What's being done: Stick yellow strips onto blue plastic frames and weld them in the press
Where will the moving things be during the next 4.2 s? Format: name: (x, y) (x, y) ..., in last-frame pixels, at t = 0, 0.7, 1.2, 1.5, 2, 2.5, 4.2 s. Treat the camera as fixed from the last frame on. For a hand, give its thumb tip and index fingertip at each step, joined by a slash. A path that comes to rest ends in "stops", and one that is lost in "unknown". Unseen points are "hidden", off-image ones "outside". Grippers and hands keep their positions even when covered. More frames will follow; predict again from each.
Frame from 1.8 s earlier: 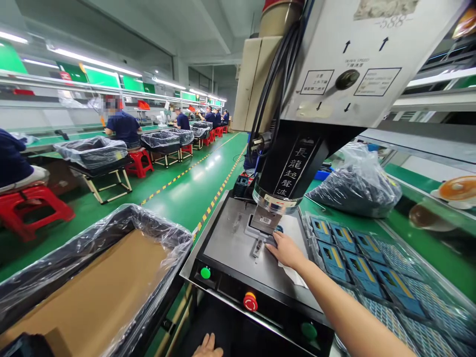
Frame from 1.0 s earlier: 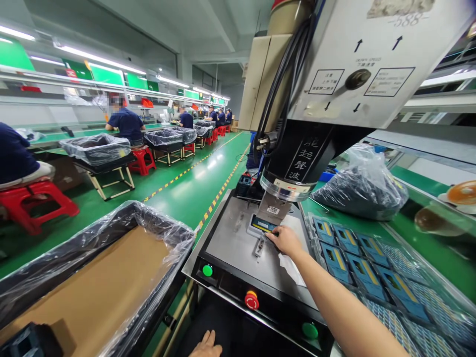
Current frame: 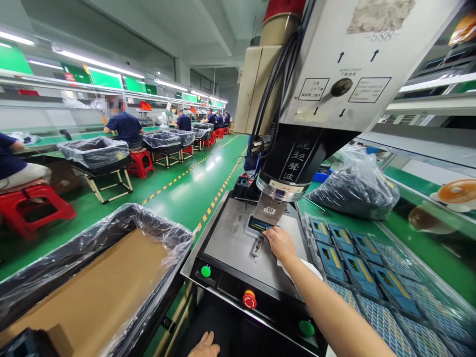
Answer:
blue plastic frame with yellow strip: (261, 226) (247, 329) (243, 345) (244, 345) (249, 341) (250, 346) (250, 350)
left hand: outside/(219, 356) (237, 326)/(235, 311) (234, 330)/(230, 333) (236, 327)/(227, 309) (248, 335)/(230, 306) (248, 334)/(232, 309) (239, 312)/(234, 308)
right hand: (264, 232)/(266, 236) (256, 325)/(261, 340) (251, 340)/(250, 342) (250, 333)/(244, 333) (258, 326)/(246, 324) (258, 319)/(250, 330) unknown

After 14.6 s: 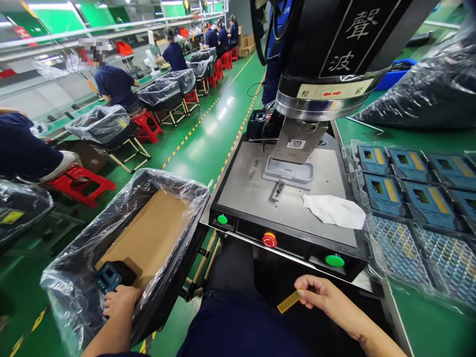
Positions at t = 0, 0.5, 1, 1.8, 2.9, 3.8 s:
blue plastic frame: hidden hidden (156, 245) (284, 289) (283, 281) (285, 284)
yellow strip: (289, 301) (292, 296) (294, 292) (296, 279) (284, 290) (282, 295)
right hand: (296, 289)/(297, 291) (300, 287)/(302, 289) (304, 281)/(302, 282) (313, 277)/(310, 274) (305, 297)/(302, 294) (301, 296)/(298, 294)

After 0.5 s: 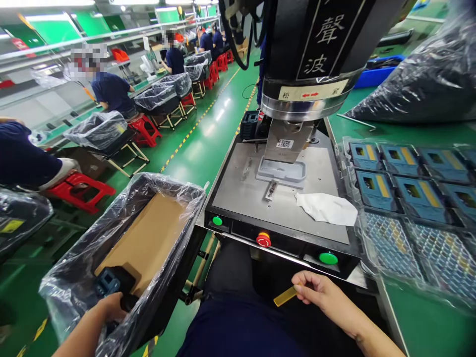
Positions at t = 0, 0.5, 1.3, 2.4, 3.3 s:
blue plastic frame: hidden (151, 249) (277, 289) (276, 281) (277, 283)
yellow strip: (286, 296) (286, 291) (288, 278) (276, 290) (274, 295)
right hand: (292, 286)/(295, 288) (296, 280)/(295, 281) (305, 276)/(303, 272) (296, 296)/(294, 293) (293, 295)/(291, 293)

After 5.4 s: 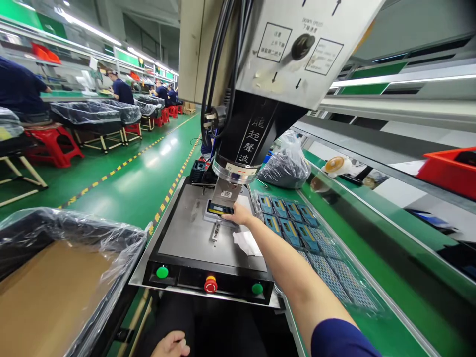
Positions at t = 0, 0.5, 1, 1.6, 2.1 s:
right hand: (224, 215)/(223, 209) (218, 216)/(217, 214) (226, 240)/(225, 235) (261, 290)/(246, 265) (251, 278)/(246, 272)

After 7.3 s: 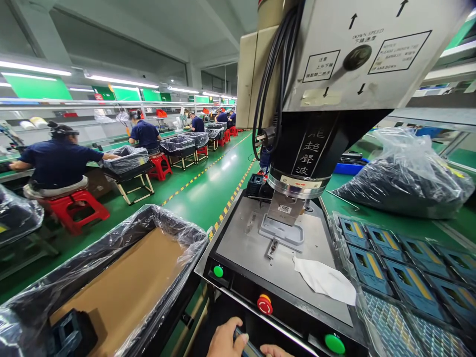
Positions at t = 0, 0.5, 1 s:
blue plastic frame: (248, 348) (257, 356) (264, 354)
left hand: (243, 340)/(242, 325) outside/(242, 315) (243, 319)/(242, 316)

